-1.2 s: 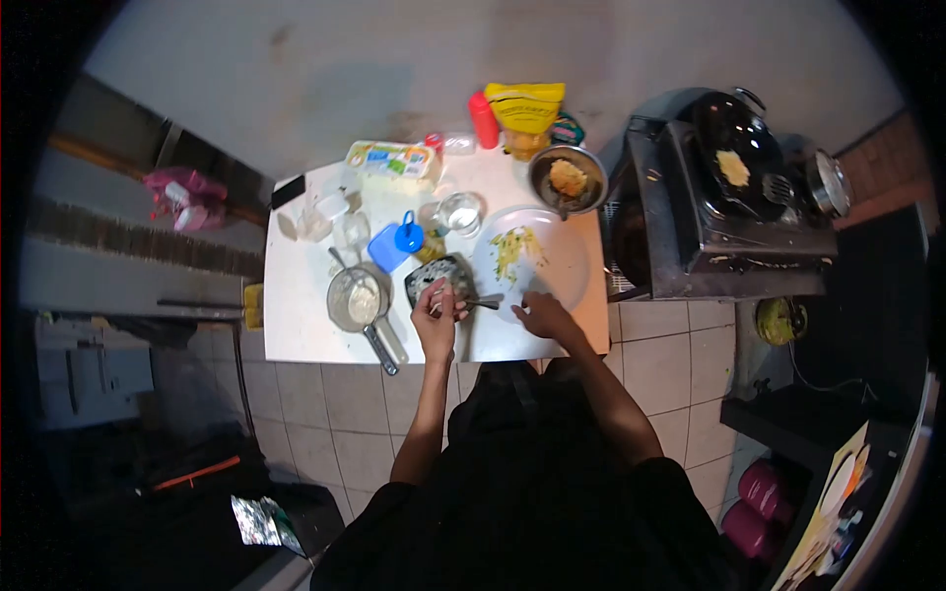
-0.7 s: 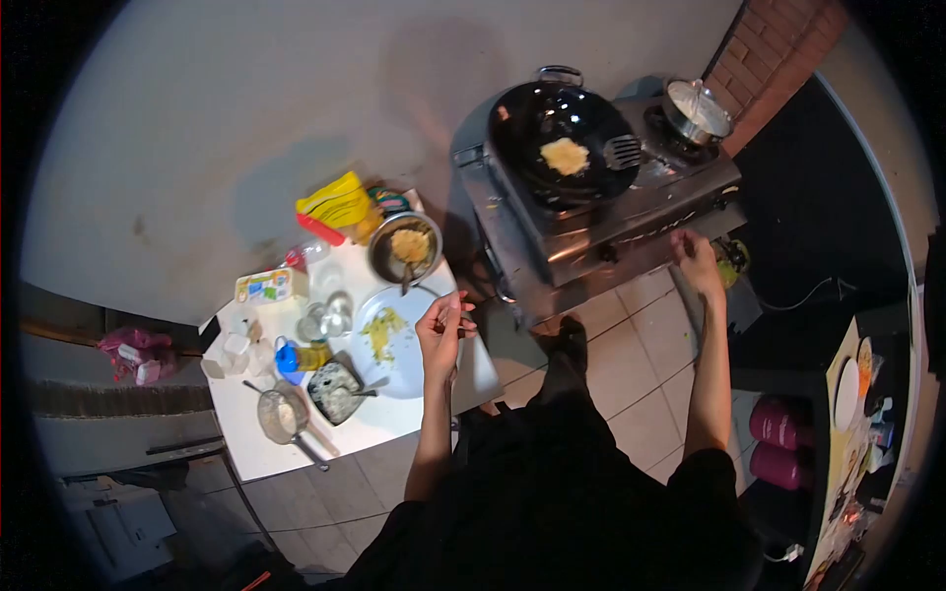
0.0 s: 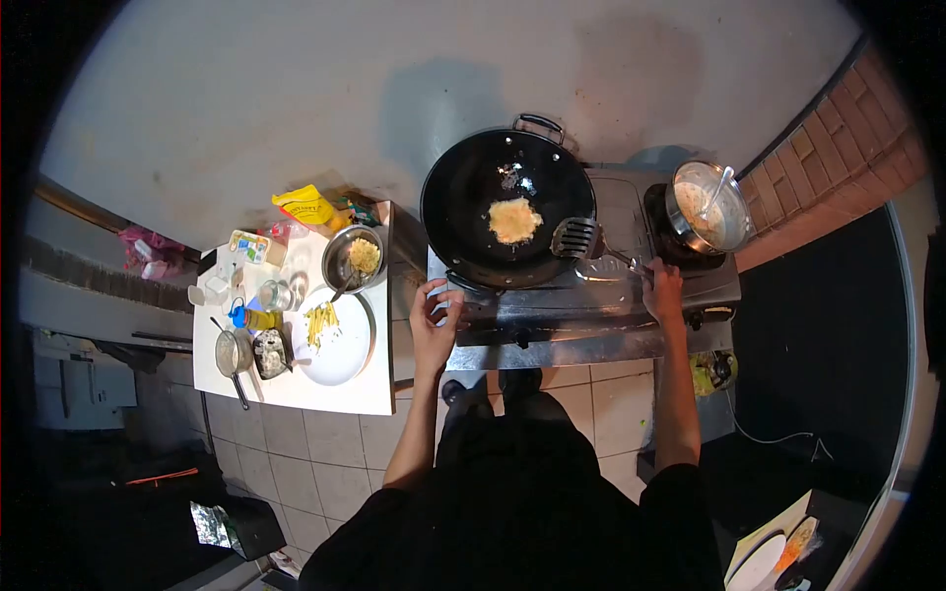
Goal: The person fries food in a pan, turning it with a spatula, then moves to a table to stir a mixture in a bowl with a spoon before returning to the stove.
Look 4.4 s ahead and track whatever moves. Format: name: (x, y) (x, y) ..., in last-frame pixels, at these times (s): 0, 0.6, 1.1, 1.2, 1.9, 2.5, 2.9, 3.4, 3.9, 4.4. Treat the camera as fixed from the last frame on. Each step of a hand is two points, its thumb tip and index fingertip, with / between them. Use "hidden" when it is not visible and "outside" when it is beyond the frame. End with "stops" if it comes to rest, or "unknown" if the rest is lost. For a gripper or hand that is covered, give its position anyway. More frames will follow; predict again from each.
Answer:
slotted metal spatula: (600, 248) (592, 202) (568, 182) (563, 192) (545, 210) (541, 212) (540, 216) (548, 216) (551, 209) (577, 195)
golden fritter: (513, 220) (513, 220) (513, 220) (513, 220) (484, 221) (480, 225) (477, 228) (487, 225) (496, 222) (509, 222)
left hand: (461, 294)/(444, 278) (468, 288)/(462, 273) (466, 297)/(467, 286) (463, 294)/(466, 283) (459, 279)/(465, 277) (458, 280)/(464, 269) (461, 283)/(466, 270) (457, 286)/(464, 277) stops
right hand: (648, 279)/(652, 264) (625, 195)/(630, 193) (561, 152)/(575, 158) (564, 155)/(578, 162) (572, 168)/(582, 189) (571, 174)/(571, 197) (569, 180)/(569, 204) (582, 177)/(578, 195) (571, 169)/(572, 187) (614, 163)/(618, 176)

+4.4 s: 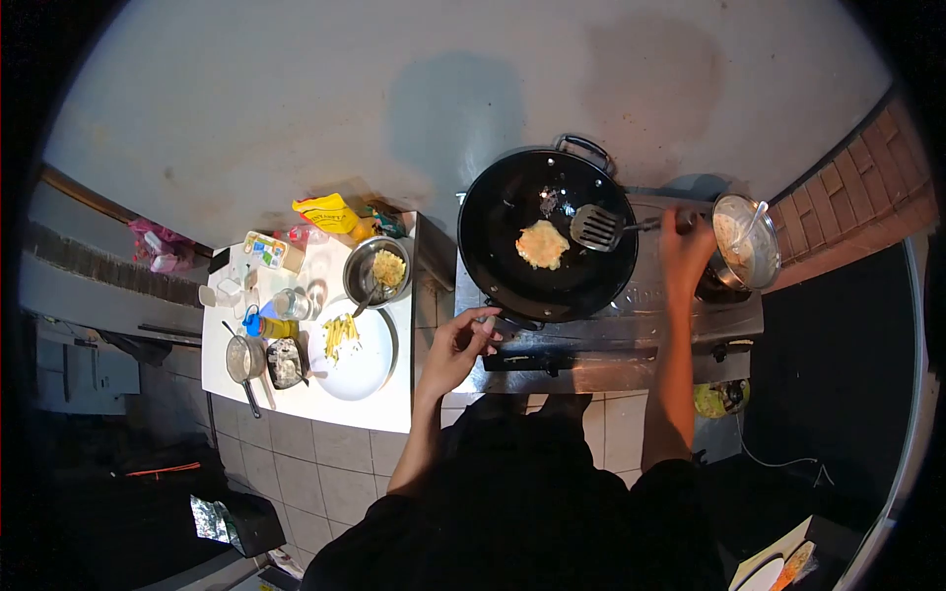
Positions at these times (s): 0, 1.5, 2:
slotted metal spatula: (624, 229) (633, 286) (638, 279)
left hand: (492, 321)/(499, 308) (522, 320)/(528, 314) (546, 338)/(551, 331)
right hand: (666, 201)/(667, 214) (680, 318)/(679, 297) (682, 312)/(686, 294)

